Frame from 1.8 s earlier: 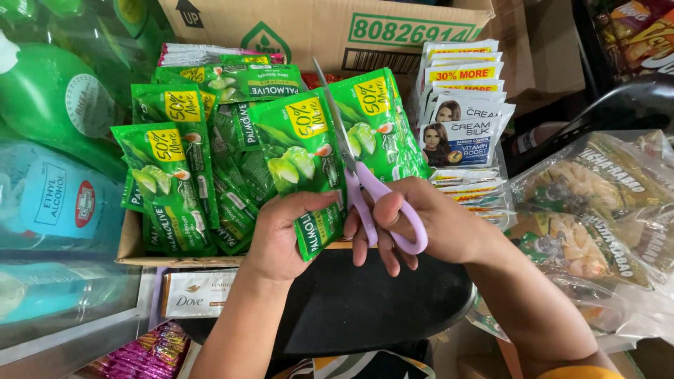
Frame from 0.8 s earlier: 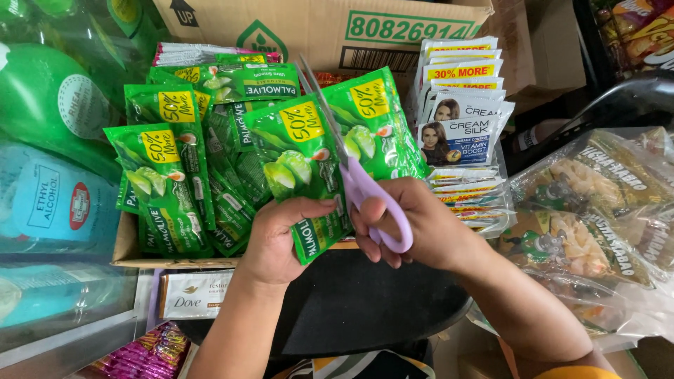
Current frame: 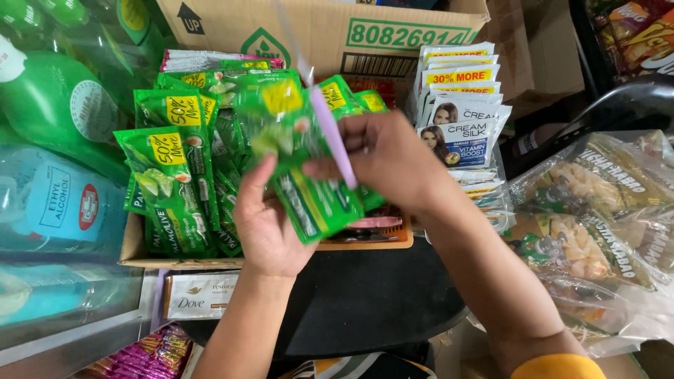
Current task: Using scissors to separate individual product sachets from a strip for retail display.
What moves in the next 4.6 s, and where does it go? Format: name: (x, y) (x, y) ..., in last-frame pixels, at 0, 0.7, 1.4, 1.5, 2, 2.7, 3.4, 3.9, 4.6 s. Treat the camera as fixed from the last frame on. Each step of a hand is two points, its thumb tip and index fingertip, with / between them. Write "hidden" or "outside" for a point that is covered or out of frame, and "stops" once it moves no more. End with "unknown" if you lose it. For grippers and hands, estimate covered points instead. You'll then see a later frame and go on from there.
purple-handled scissors: (319, 105) (439, 289) (400, 294) (396, 288) (392, 278) (392, 279) (386, 263) (390, 260) (391, 259)
green Palmolive sachet strip: (353, 105) (310, 186) (329, 167) (330, 166) (331, 166) (336, 168) (342, 174) stops
green Palmolive sachet: (295, 158) (227, 100) stops
green Palmolive sachet: hidden (300, 194) (298, 192) (301, 189) (301, 180) (302, 180) (315, 192) (315, 188) (319, 193)
left hand: (265, 158)/(299, 135) (295, 164)/(296, 151) (253, 176)/(280, 136) (251, 179)/(279, 143) (292, 193)/(300, 147) (304, 184)/(313, 151) (319, 192)/(323, 159) (323, 190)/(333, 161) (328, 196)/(340, 164)
right hand: (310, 176)/(311, 156) (451, 325)/(427, 311) (417, 335)/(394, 313) (422, 343)/(399, 317) (416, 330)/(383, 295) (396, 313)/(407, 311) (388, 303)/(397, 304) (396, 294)/(406, 302) (390, 283)/(397, 290)

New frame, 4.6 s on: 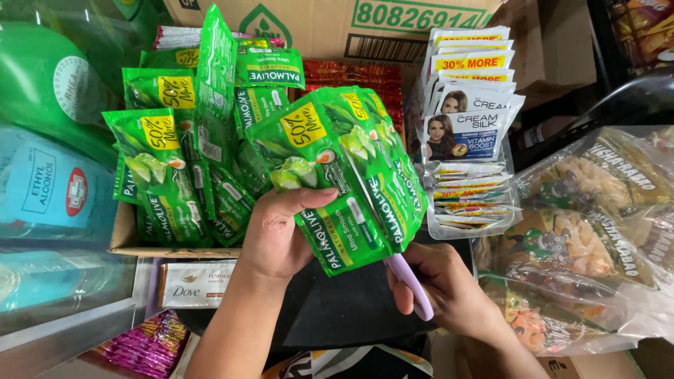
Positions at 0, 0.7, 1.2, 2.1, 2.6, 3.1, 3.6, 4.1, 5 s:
purple-handled scissors: (393, 256) (391, 258) (401, 261) (466, 258) (443, 252) (431, 228) (420, 230) (411, 239) (416, 220)
green Palmolive sachet strip: (348, 171) (350, 173) (354, 176) (422, 208) (426, 160) (434, 152) (432, 152) (431, 158) (452, 137)
green Palmolive sachet: (318, 187) (316, 187) (319, 189) (389, 259) (383, 244) (374, 238) (368, 244) (361, 246) (362, 255)
left hand: (328, 192)/(342, 156) (324, 189)/(337, 161) (327, 189)/(341, 166) (377, 234)/(414, 162) (369, 207)/(416, 101) (371, 218)/(412, 102) (376, 232)/(431, 121) (374, 242)/(435, 135) (375, 243)/(426, 130)
right hand: (391, 281)/(399, 288) (378, 266)/(393, 286) (379, 249)/(393, 272) (465, 270)/(469, 270) (460, 289)/(460, 294) (455, 262)/(462, 261) (436, 262)/(439, 256) (433, 277)/(433, 266) (407, 266)/(414, 243)

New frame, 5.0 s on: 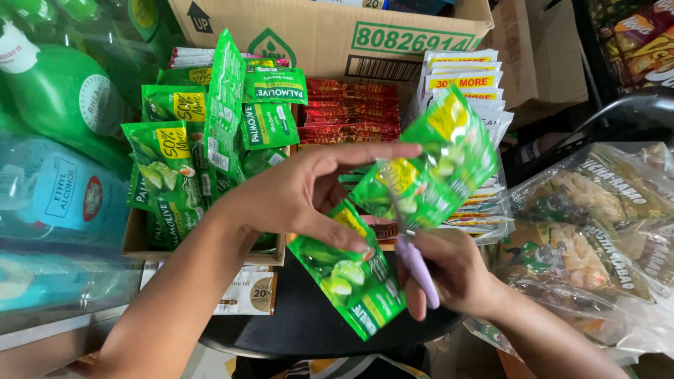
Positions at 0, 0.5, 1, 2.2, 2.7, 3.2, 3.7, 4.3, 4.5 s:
purple-handled scissors: (406, 240) (553, 151) (427, 77) (426, 295) (414, 278) (412, 277) (409, 271) (406, 263) (404, 260)
green Palmolive sachet strip: (432, 163) (354, 174) (398, 175) (383, 118) (394, 144) stops
green Palmolive sachet: (348, 272) (401, 163) (266, 172) (227, 199) stops
left hand: (361, 261)/(410, 156) (343, 145)/(350, 154) (365, 170)/(360, 151) (363, 131)/(391, 104) (373, 159)/(389, 135) (369, 155)/(388, 132) (367, 153)/(395, 130) (372, 155)/(399, 133) (368, 151)/(396, 134)
right hand: (398, 285)/(405, 262) (420, 207)/(470, 164) (373, 108)/(389, 79) (423, 333)/(410, 296) (404, 315)/(406, 303) (421, 323)/(398, 305) (392, 308)/(406, 307) (393, 291)/(409, 308) (391, 290)/(404, 305)

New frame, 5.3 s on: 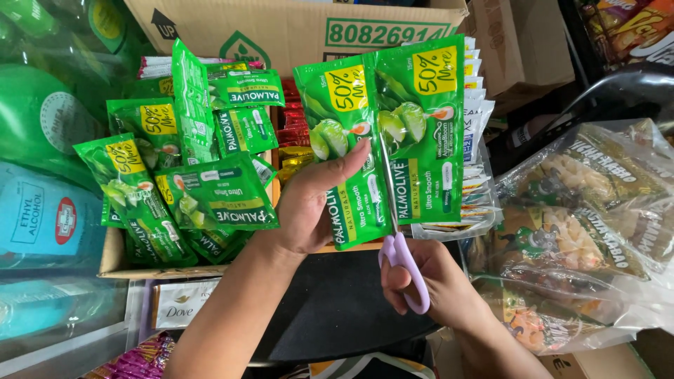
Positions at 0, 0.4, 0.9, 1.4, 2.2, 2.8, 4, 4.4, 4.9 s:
purple-handled scissors: (398, 238) (397, 235) (399, 225) (403, 215) (448, 255) (418, 189) (400, 163) (392, 152) (416, 130)
green Palmolive sachet strip: (384, 139) (385, 141) (387, 144) (389, 147) (363, 122) (387, 130) (379, 125) (381, 121) (334, 114)
left hand: (356, 148)/(387, 132) (361, 155)/(393, 141) (365, 169)/(390, 162) (373, 176)/(391, 169) (345, 147)/(358, 136) (383, 178)/(403, 171) (372, 184)/(403, 197) (365, 180)/(390, 178) (302, 103)/(332, 89)
right hand: (383, 271)/(387, 280) (379, 271)/(384, 280) (384, 257)/(387, 269) (385, 247)/(395, 263) (512, 300)/(435, 317) (455, 226)/(405, 246) (405, 208)/(406, 224) (389, 190)/(395, 215) (354, 191)/(410, 134)

